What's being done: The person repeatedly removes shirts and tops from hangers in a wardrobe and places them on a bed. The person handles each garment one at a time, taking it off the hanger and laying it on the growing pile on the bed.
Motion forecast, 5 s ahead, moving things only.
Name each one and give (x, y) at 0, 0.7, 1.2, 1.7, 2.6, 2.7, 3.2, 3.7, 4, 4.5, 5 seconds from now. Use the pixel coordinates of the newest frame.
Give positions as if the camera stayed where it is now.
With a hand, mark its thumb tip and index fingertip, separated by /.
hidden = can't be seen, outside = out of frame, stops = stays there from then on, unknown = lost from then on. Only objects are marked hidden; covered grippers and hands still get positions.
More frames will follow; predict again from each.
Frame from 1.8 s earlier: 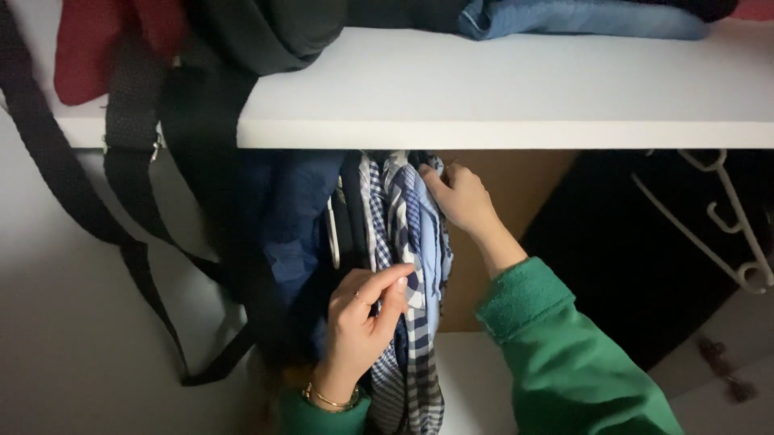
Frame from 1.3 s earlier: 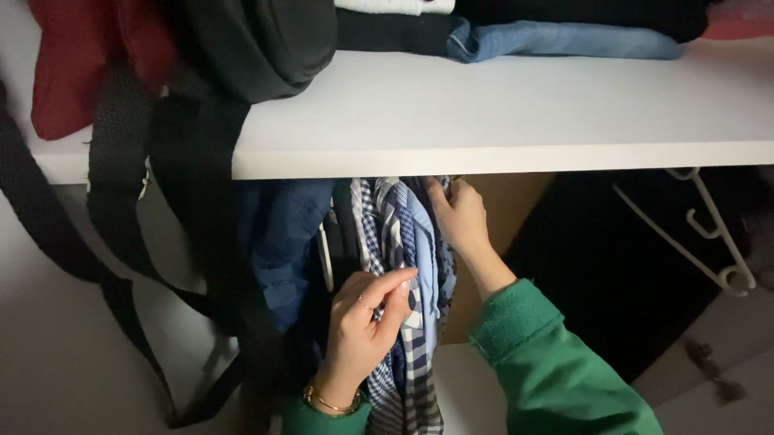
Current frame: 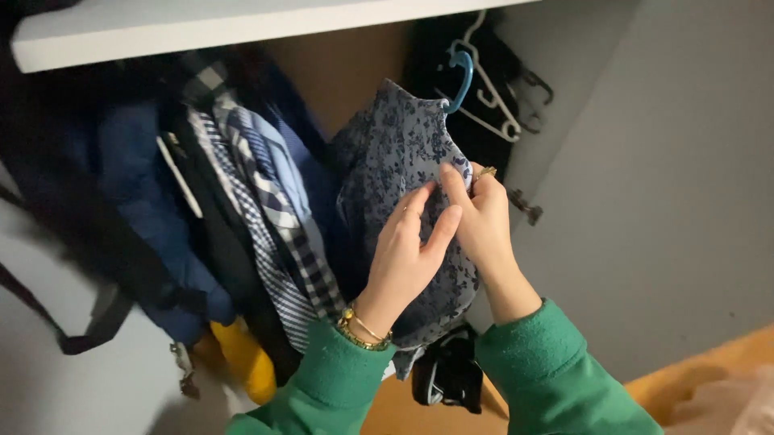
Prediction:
blue floral shirt on teal hanger: (393, 199) (509, 354) (552, 361) (669, 368) outside outside outside outside outside outside outside
left hand: (457, 208)/(430, 182) (603, 269)/(559, 251) (606, 294)/(574, 289) (698, 285)/(715, 275) outside outside unknown
right hand: (447, 170)/(443, 184) (541, 278)/(566, 241) (635, 317)/(663, 282) outside outside outside unknown

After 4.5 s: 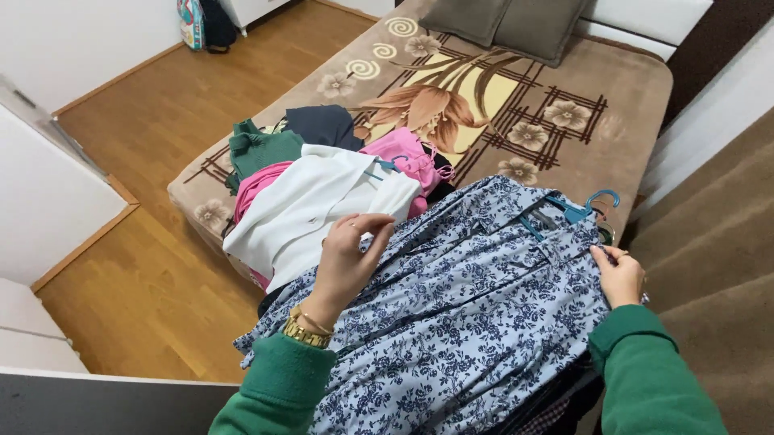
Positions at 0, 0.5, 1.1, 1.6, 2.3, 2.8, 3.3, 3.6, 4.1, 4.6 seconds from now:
blue floral shirt on teal hanger: (460, 314) (454, 318) outside stops
left hand: (396, 231)/(397, 221) (364, 237)/(363, 226) (144, 368)/(141, 355) outside unknown
right hand: (594, 248)/(604, 251) (594, 238)/(592, 236) (382, 221)/(378, 214) (86, 390)/(64, 394) unknown

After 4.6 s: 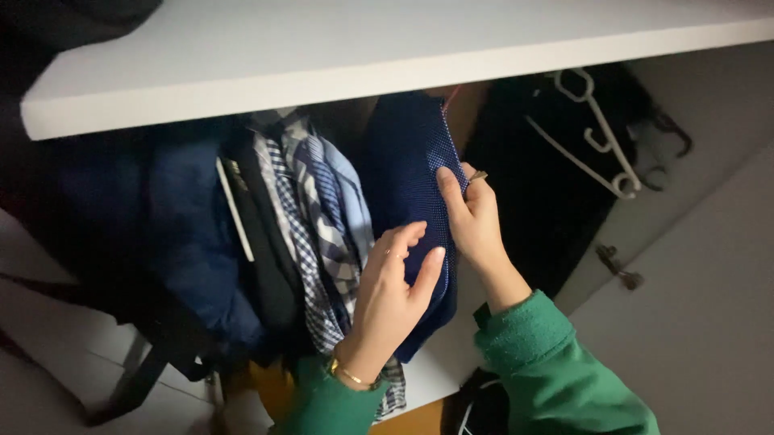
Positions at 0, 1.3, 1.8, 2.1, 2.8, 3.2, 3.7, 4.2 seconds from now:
dark blue dotted shirt on red hanger: (411, 211) (625, 396) outside outside hidden hidden hidden outside
left hand: (439, 251)/(425, 229) (576, 295)/(568, 277) (649, 253)/(670, 241) (770, 331)/outside unknown
right hand: (443, 169)/(438, 189) (695, 302)/(756, 282) outside outside unknown

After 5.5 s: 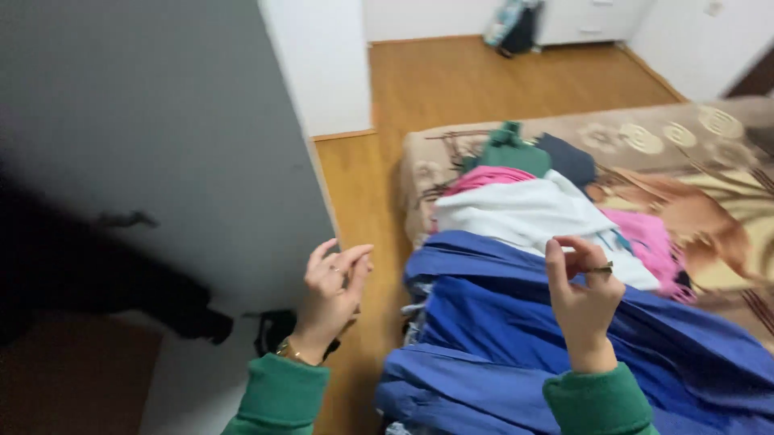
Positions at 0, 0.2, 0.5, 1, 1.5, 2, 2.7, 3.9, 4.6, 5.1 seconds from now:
light blue shirt on black hanger: outside outside outside outside outside outside outside outside (93, 396) (144, 343)
left hand: (365, 260)/(373, 249) (224, 288)/(230, 273) outside outside outside outside outside outside outside (4, 327)/(20, 322)
right hand: (554, 241)/(559, 240) (430, 230)/(432, 228) (238, 233)/(238, 232) outside outside outside outside outside outside (112, 236)/(108, 188)

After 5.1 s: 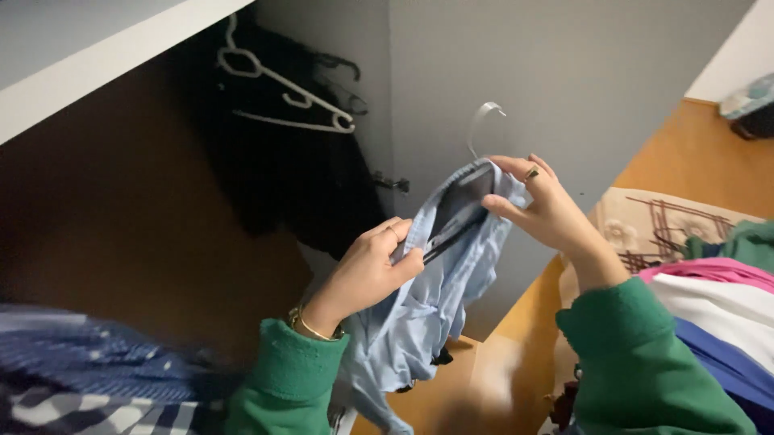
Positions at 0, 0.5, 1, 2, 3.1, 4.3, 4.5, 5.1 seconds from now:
light blue shirt on black hanger: (423, 296) (539, 309) (613, 300) outside outside outside stops
left hand: (418, 249)/(414, 248) (505, 235)/(502, 217) (594, 247)/(612, 203) outside outside outside outside (458, 339)/(463, 326)
right hand: (485, 207)/(493, 167) (548, 259)/(555, 235) (646, 263)/(659, 241) outside outside outside outside (703, 260)/(704, 259)

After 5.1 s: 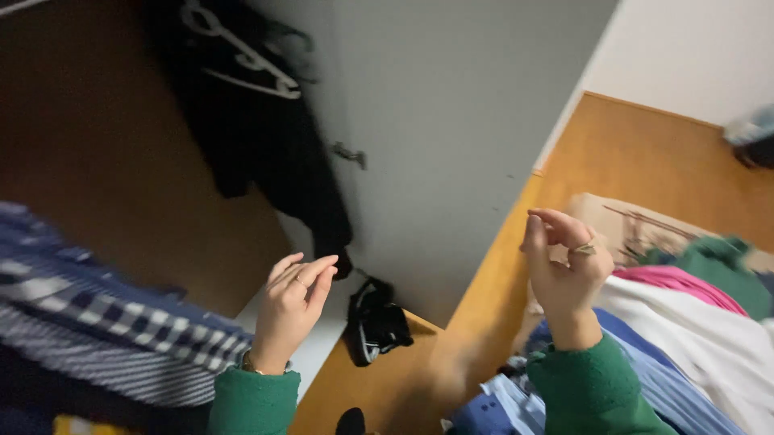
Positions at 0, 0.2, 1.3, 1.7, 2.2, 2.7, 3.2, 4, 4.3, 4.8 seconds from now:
blue small-check shirt on blue hanger: (85, 268) (85, 268) (7, 244) (7, 239) outside (65, 191) (202, 223) (276, 229) (308, 219) (350, 207)
left hand: (330, 273)/(336, 261) (252, 270)/(255, 255) outside outside outside (73, 210)/(62, 193) (218, 187)/(216, 187) (255, 218)/(248, 227) (258, 194)/(244, 186) (291, 177)/(279, 156)
right hand: (538, 219)/(536, 217) (416, 180)/(413, 181) outside outside outside (96, 155)/(123, 161) (211, 168)/(228, 187) (348, 154)/(359, 128) (386, 152)/(391, 141) (415, 191)/(421, 194)

